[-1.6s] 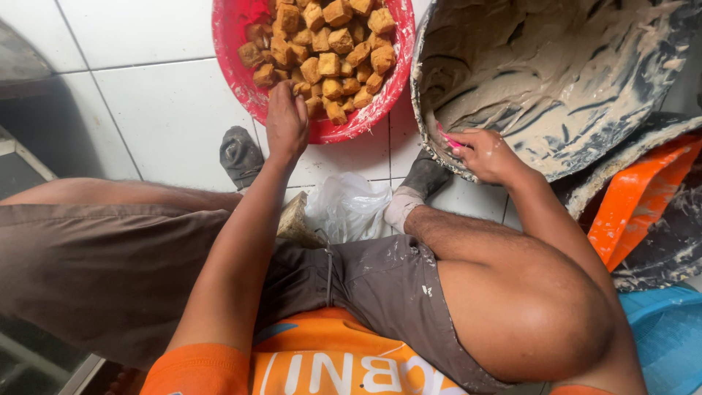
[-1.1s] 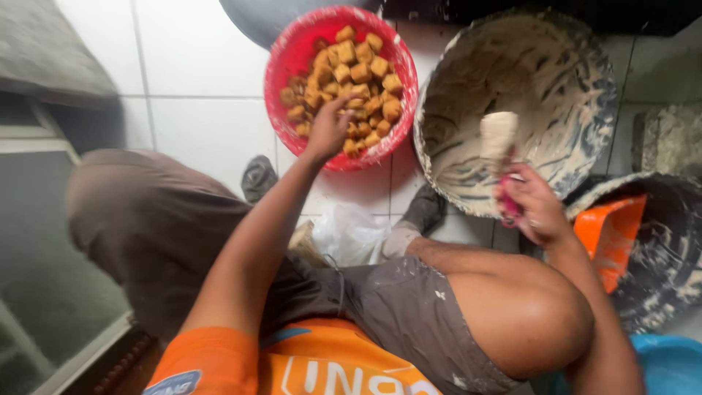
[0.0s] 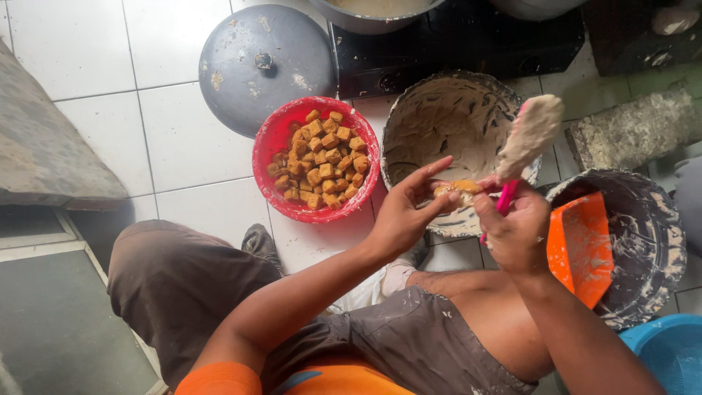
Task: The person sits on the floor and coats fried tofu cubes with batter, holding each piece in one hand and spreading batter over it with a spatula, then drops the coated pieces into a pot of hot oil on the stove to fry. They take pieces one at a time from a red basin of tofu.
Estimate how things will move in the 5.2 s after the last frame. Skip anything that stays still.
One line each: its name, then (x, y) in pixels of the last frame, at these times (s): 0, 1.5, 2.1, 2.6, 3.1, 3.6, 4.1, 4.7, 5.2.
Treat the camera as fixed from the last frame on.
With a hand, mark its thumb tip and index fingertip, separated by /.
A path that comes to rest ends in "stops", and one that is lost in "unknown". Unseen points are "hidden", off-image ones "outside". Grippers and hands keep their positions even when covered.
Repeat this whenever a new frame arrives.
pink spatula: (518, 162) (474, 181) (478, 173) (521, 163) (554, 161) (555, 171) (513, 145) (541, 158) (484, 184)
fried tofu cube: (460, 192) (408, 156) (390, 150) (363, 48) hidden hidden hidden hidden hidden
fried tofu cube: hidden hidden hidden hidden hidden hidden (446, 169) (474, 192) (432, 172)
left hand: (453, 197)/(450, 160) (416, 171)/(400, 134) (393, 169)/(380, 125) (360, 68)/(348, 59) (321, 159)/(313, 148) (304, 159)/(297, 143) (422, 179)/(430, 161) (458, 200)/(461, 189) (432, 170)/(429, 174)
right hand: (476, 196)/(481, 189) (479, 200)/(491, 188) (486, 190)/(455, 206) (533, 179)/(500, 193) (563, 185)/(527, 191) (568, 176)/(539, 186) (473, 188)/(481, 177) (492, 193)/(500, 187) (499, 198)/(462, 217)

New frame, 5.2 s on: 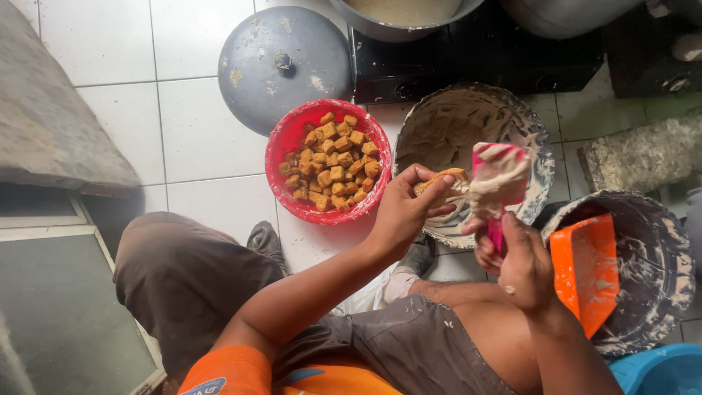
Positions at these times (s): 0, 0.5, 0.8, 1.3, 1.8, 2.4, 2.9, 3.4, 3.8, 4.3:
pink spatula: (497, 197) (475, 194) (482, 189) (482, 191) (468, 183) (486, 172) (565, 164) (501, 205) (421, 207) (430, 219)
fried tofu cube: (445, 182) (452, 201) (445, 187) (395, 153) (399, 152) hidden hidden hidden hidden hidden
left hand: (446, 180)/(442, 184) (428, 199)/(444, 194) (441, 210)/(422, 162) (399, 169)/(386, 122) (398, 175)/(389, 142) (356, 48)/(336, 40) (322, 202)/(313, 183) (306, 214)/(307, 190) (301, 209)/(300, 185) (301, 195)/(299, 190)
right hand: (512, 213)/(473, 229) (486, 212)/(481, 212) (484, 208)/(491, 208) (485, 208)/(495, 203) (480, 209)/(468, 213) (503, 203)/(478, 210) (561, 192)/(556, 188) (506, 224)/(507, 218) (438, 222)/(428, 208) (440, 230)/(430, 222)

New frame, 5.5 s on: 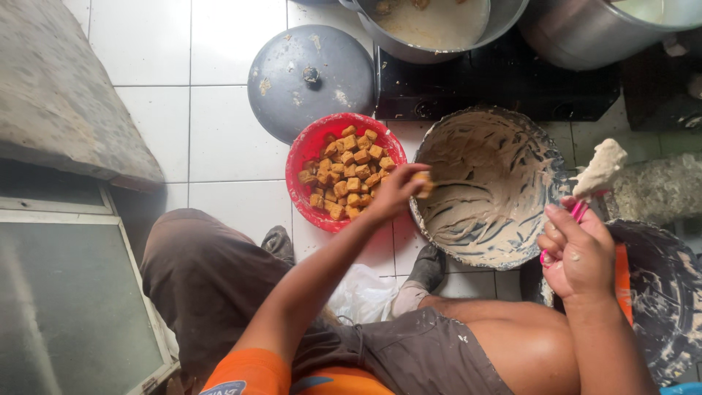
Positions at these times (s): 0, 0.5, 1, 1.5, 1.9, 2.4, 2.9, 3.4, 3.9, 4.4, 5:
pink spatula: (587, 192) (601, 197) (566, 197) (526, 200) (523, 185) (535, 198) (587, 194) (608, 195) (614, 218) (630, 210) (589, 199)
fried tofu cube: (421, 183) (545, 218) (507, 215) (482, 178) (502, 178) (455, 153) (411, 65) hidden hidden hidden hidden
left hand: (424, 180)/(426, 166) (539, 213)/(548, 203) (513, 213)/(512, 209) (492, 164)/(484, 176) (501, 198)/(496, 161) (463, 173)/(454, 142) (416, 86)/(404, 79) (363, 173)/(349, 163) (356, 159)/(349, 133) (360, 155)/(354, 151) (537, 246)/(528, 215)
right hand: (553, 210)/(565, 207) (554, 218)/(570, 215) (529, 229)/(543, 216) (539, 216)/(514, 229) (539, 210)/(536, 210) (550, 221)/(554, 221) (597, 211)/(560, 217) (617, 213)/(591, 216) (628, 216)/(612, 222) (636, 214)/(615, 218) (542, 226)/(545, 216)

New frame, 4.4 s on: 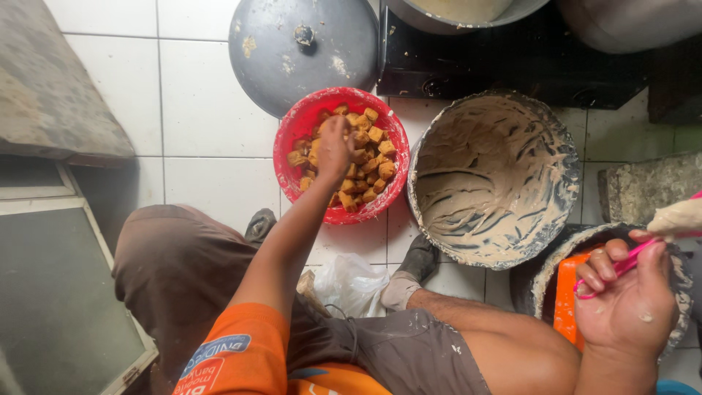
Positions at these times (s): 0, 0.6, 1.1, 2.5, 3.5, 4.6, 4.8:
pink spatula: (656, 239) (618, 230) (588, 229) (560, 224) (545, 213) (619, 275) (611, 285)
fried tofu cube: hidden (564, 242) (553, 248) (531, 229) (389, 160) hidden hidden
left hand: (357, 134)/(350, 128) (553, 278)/(548, 243) (545, 262)/(548, 236) (517, 231)/(519, 228) (393, 165)/(392, 160) (333, 149)/(324, 138) (355, 144)/(347, 120)
right hand: (662, 245)/(636, 244) (559, 252)/(563, 239) (536, 258)/(547, 245) (565, 260)/(537, 256) (551, 252)/(544, 245) (641, 273)/(611, 277) (632, 273)/(608, 278)

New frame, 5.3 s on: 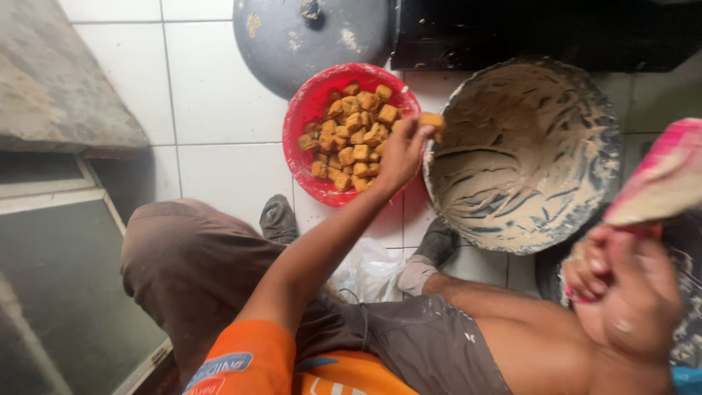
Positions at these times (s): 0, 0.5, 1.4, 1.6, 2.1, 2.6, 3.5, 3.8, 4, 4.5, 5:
pink spatula: (647, 197) (596, 208) (580, 214) (572, 214) (558, 224) (528, 213) (623, 214) (656, 199) (556, 205) (498, 198) (443, 208)
fried tofu cube: (431, 124) (532, 229) (529, 222) (547, 247) (508, 193) (474, 181) hidden hidden hidden hidden hidden
left hand: (429, 128)/(432, 118) (527, 241)/(526, 209) (528, 232)/(529, 214) (520, 256)/(540, 218) (508, 212)/(508, 170) (460, 196)/(469, 169) (375, 128)/(365, 111) (351, 187)/(347, 160) (351, 191)/(344, 173) (345, 197)/(340, 185) (350, 193)/(343, 193)
right hand: (625, 239)/(599, 245) (533, 246)/(546, 230) (583, 254)/(545, 246) (573, 252)/(555, 241) (558, 251)/(576, 249) (547, 253)/(537, 246) (631, 244)/(582, 238) (647, 226)/(622, 227) (564, 226)/(561, 214) (505, 215)/(505, 216) (450, 220)/(442, 210)

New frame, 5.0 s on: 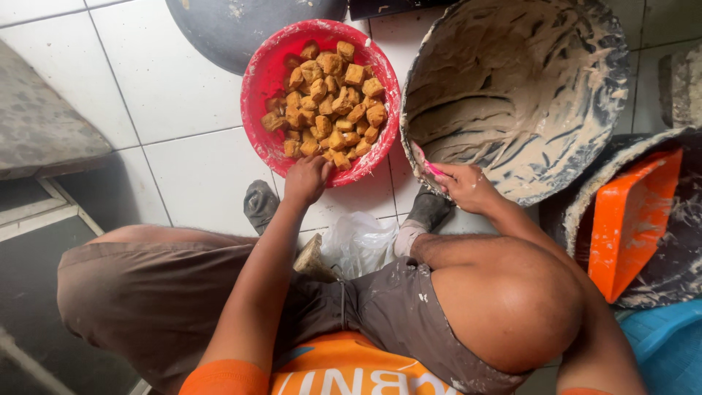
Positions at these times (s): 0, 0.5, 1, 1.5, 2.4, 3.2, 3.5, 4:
pink spatula: (430, 166) (541, 120) (601, 143) (611, 150) (519, 177) (538, 171) (481, 203) (599, 155)
fried tofu cube: hidden hidden (529, 174) (517, 202) (468, 196) (424, 164) (423, 166) (370, 109)
left hand: (330, 164)/(323, 165) (338, 143)/(333, 144) (513, 172)/(514, 168) (497, 204)/(509, 175) (475, 217)/(480, 161) (432, 182)/(425, 142) (424, 178)/(431, 151) (381, 105)/(384, 104)
right hand: (439, 178)/(430, 168) (548, 149)/(537, 145) (523, 195)/(550, 175) (555, 202)/(557, 187) (539, 212)/(529, 198) (544, 201)/(568, 189) (509, 228)/(526, 212) (604, 186)/(555, 189)

